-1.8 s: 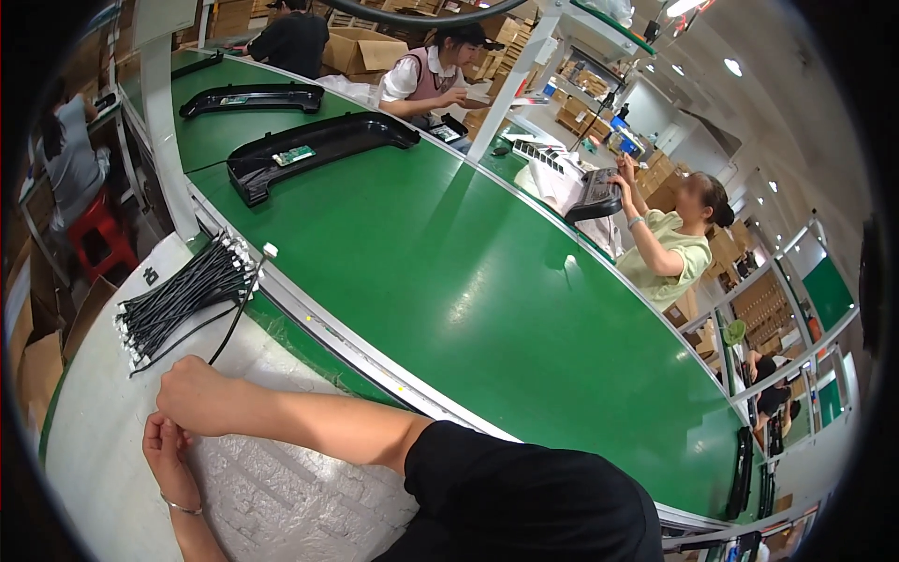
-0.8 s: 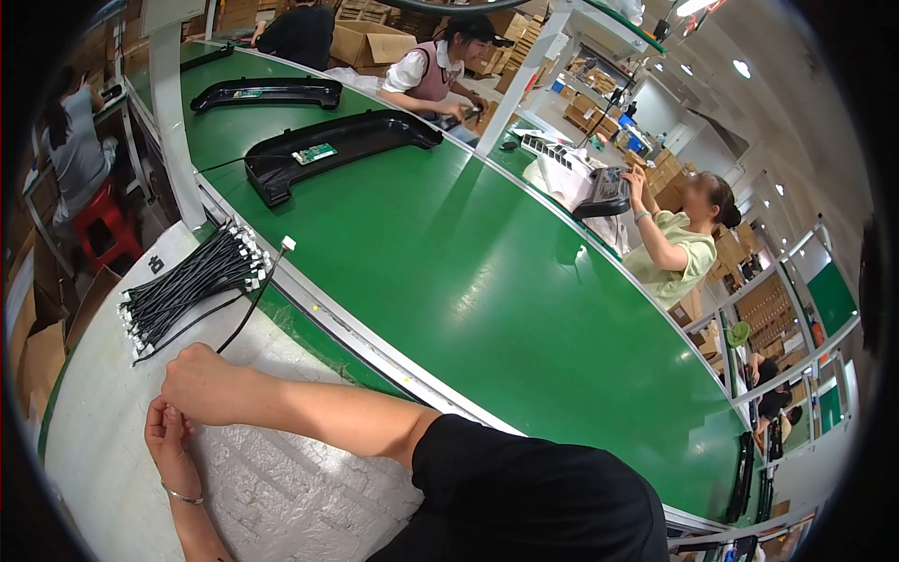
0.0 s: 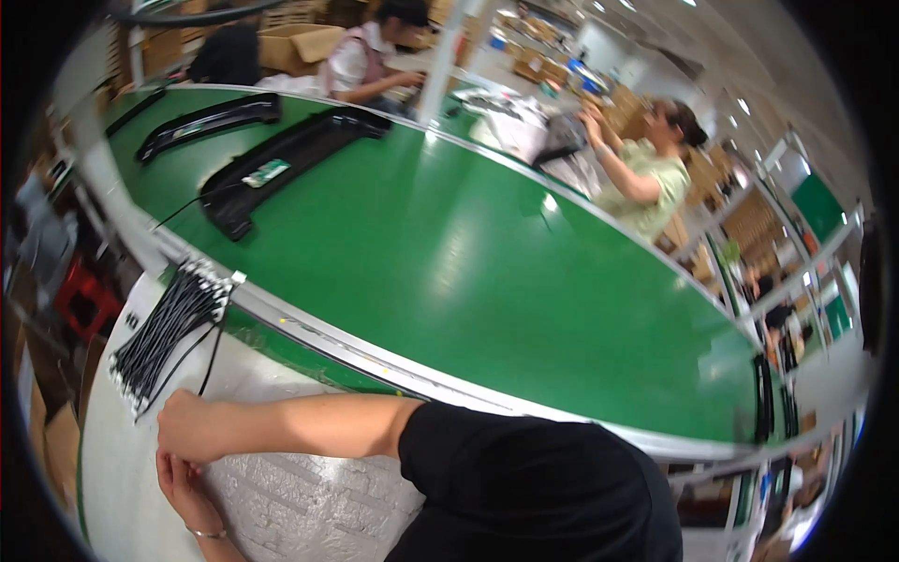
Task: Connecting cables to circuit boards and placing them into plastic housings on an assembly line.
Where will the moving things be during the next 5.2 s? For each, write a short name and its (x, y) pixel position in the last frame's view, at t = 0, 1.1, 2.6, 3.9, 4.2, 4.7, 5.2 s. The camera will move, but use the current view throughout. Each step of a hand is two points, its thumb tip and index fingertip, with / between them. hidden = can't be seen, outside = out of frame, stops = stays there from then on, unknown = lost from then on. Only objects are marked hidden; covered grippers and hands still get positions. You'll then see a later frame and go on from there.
black cable with white connectors: (209, 368) (233, 398) (221, 399) (219, 387) (297, 220) (388, 263) (405, 363)
black plastic housing with circuit board: hidden hidden hidden (361, 87) (361, 87) (339, 223) (293, 538)
left hand: (172, 454)/(174, 444) (152, 470)/(156, 456) (161, 455)/(160, 448) (168, 446)/(160, 433) (169, 444)/(163, 431) (188, 440)/(197, 424) outside
right hand: (192, 458)/(189, 446) (169, 458)/(174, 457) (186, 454)/(180, 444) (187, 436)/(180, 425) (242, 246)/(246, 240) (328, 300)/(334, 289) (332, 414)/(333, 398)

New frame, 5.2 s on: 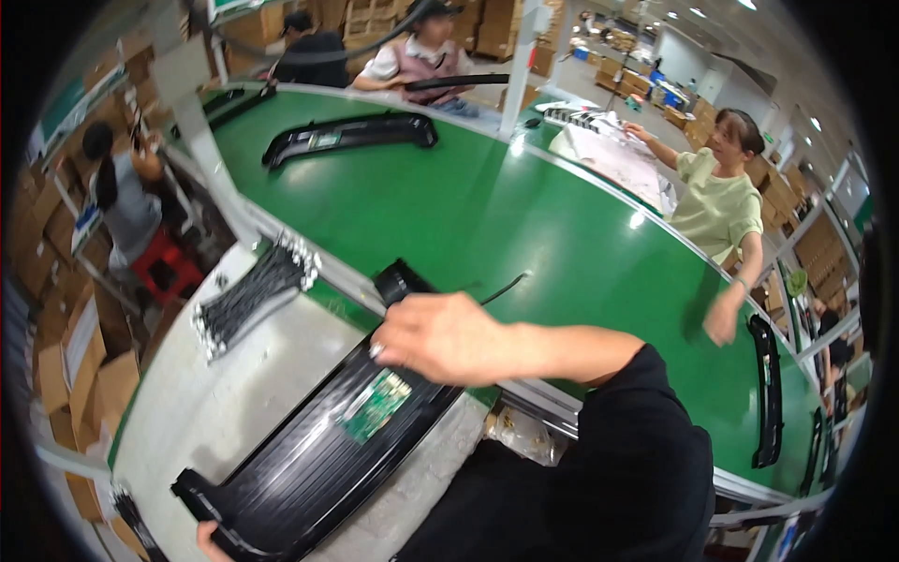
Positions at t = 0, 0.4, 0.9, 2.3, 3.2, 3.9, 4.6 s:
black cable with white connectors: (461, 312) (377, 372) (386, 423) (422, 398) (592, 205) stops
black plastic housing with circuit board: (326, 443) (291, 505) (319, 509) (333, 504) (501, 180) stops
black cable with white connectors: hidden hidden hidden hidden hidden (263, 327) (319, 336)
left hand: (211, 518)/(215, 497) (196, 538)/(176, 518) (342, 466)/(323, 430) (341, 485)/(307, 429) (301, 392)/(274, 358) (212, 364)/(221, 367) (234, 366)/(242, 365)
right hand: (392, 360)/(397, 347) (359, 389)/(356, 373) (380, 436)/(376, 429) (413, 489)/(402, 473) (347, 228)/(343, 204) (254, 336)/(255, 331) (253, 363)/(257, 357)

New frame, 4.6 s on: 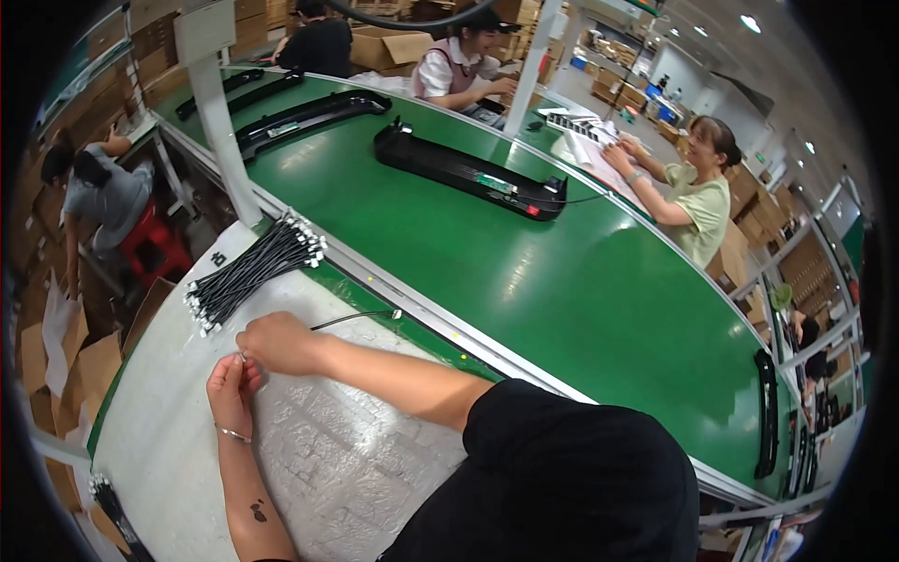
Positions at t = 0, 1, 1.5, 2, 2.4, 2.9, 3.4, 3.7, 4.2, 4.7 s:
black cable with white connectors: (317, 327) (305, 336) (299, 343) (305, 337) (307, 335) (311, 336) (309, 332) (306, 334) (325, 290) hidden
black plastic housing with circuit board: (309, 119) (309, 119) (309, 119) (309, 119) (309, 119) (309, 119) (309, 119) (309, 119) (309, 119) (346, 141)
left hand: (230, 355)/(238, 355) (228, 358)/(232, 362) (214, 358)/(221, 375) (232, 370)/(237, 372) (237, 366)/(237, 372) (240, 368)/(239, 369) (234, 362)/(234, 364) (231, 362)/(231, 367) (246, 359)/(246, 357) (264, 355)/(258, 357)
right hand: (250, 352)/(254, 347) (250, 370)/(248, 364) (239, 373)/(243, 371) (248, 373)/(251, 371) (252, 371)/(252, 368) (254, 372)/(253, 368) (251, 367)/(250, 364) (249, 370)/(248, 367) (270, 291)/(272, 284) (277, 180)/(290, 163)

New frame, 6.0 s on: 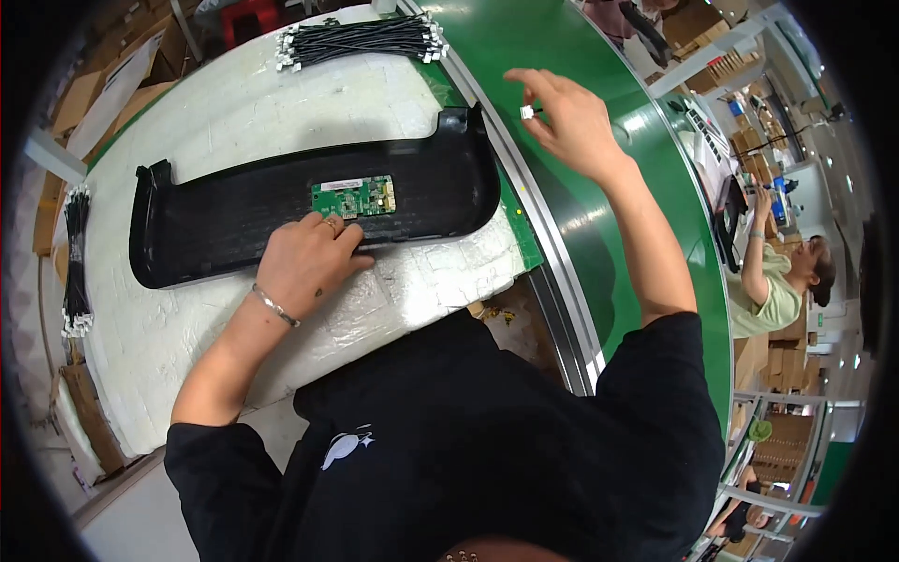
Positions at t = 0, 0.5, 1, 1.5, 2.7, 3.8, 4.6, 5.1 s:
black cable with white connectors: (555, 118) (518, 190) (516, 194) (509, 191) (510, 203) hidden hidden (592, 43)
black plastic housing with circuit board: (316, 208) (311, 208) (314, 208) (308, 209) (320, 197) outside outside outside
black cable with white connectors: hidden hidden hidden hidden hidden hidden (347, 33) (336, 150)
left hand: (362, 257)/(344, 238) (423, 164)/(420, 184) (368, 185)/(360, 151) (351, 237)/(357, 158) (352, 234)/(375, 165) (514, 262)/(529, 240) (527, 242)/(538, 229) (495, 273)/(504, 263)
right hand: (535, 117)/(508, 84) (442, 177)/(440, 155) (421, 197)/(421, 190) (418, 206)/(420, 200) (445, 267)/(456, 252) (549, 14)/(556, 5) (332, 40)/(332, 35) (288, 183)/(288, 178)

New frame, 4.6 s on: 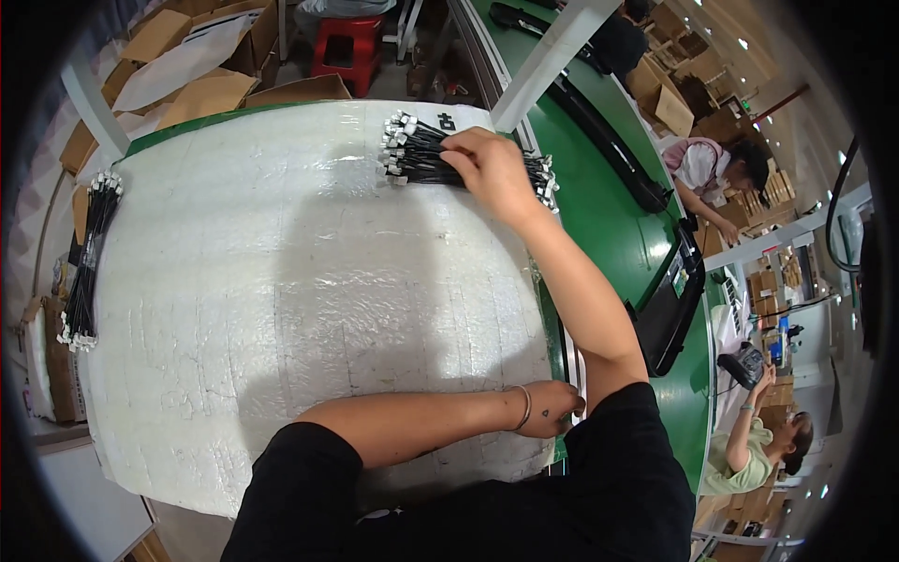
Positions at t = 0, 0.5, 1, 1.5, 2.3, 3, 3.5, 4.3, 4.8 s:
black cable with white connectors: (471, 155) (419, 292) (418, 286) (423, 290) (420, 289) (411, 286) (423, 281) (446, 291) (457, 287)
left hand: (562, 426)/(574, 415) (525, 444)/(534, 433) (520, 449)/(530, 431) (523, 449)/(526, 439) (529, 451)/(531, 439) (523, 446)/(525, 436) (525, 445)/(532, 432) (535, 453)/(538, 437) (663, 394)/(657, 384)
right hand: (452, 155)/(453, 147) (361, 315)/(362, 308) (345, 316)/(353, 307) (350, 319)/(358, 312) (350, 319)/(356, 311) (348, 314)/(353, 310) (350, 314)/(356, 309) (378, 311)/(376, 301) (379, 308)/(384, 301)

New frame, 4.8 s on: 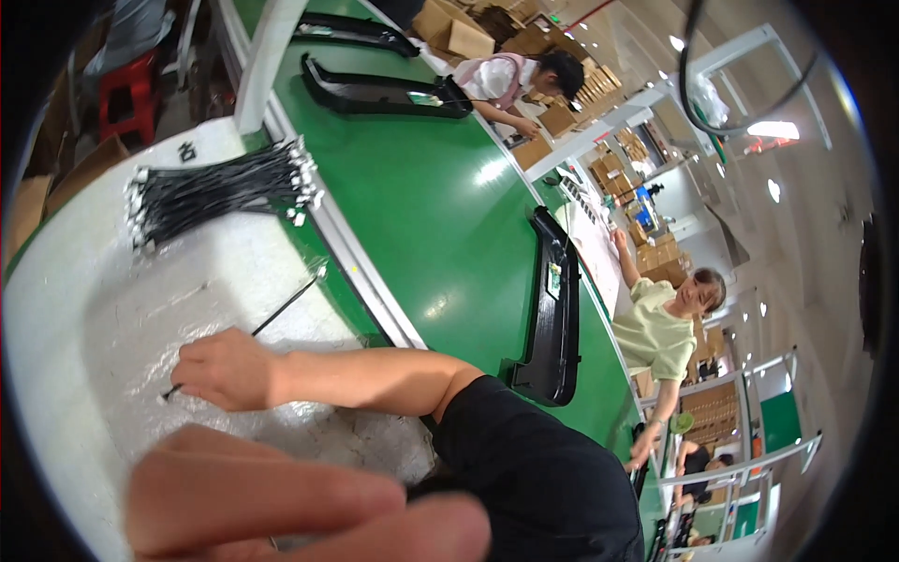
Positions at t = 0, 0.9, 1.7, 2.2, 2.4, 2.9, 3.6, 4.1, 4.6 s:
black cable with white connectors: (250, 336) (254, 340) (254, 339) (251, 341) (253, 340) (254, 335) (359, 273) (486, 180) (513, 310)
black plastic housing with circuit board: hidden hidden hidden hidden hidden hidden (357, 291) (442, 172) (415, 262)
left hand: (457, 484)/(447, 462) (363, 414)/(352, 382) (447, 389)/(440, 335) (443, 400)/(429, 332) (431, 405)/(413, 339) (483, 425)/(481, 350) outside/(538, 529) (449, 457)/(446, 387) (442, 362)/(359, 218)
right hand: (192, 400)/(193, 390) (194, 398)/(189, 388) (195, 399)/(188, 389) (194, 397)/(186, 388) (194, 397)/(189, 388) (193, 392)/(187, 383) (306, 280)/(296, 264) (470, 199)/(462, 176) (476, 305)/(484, 291)

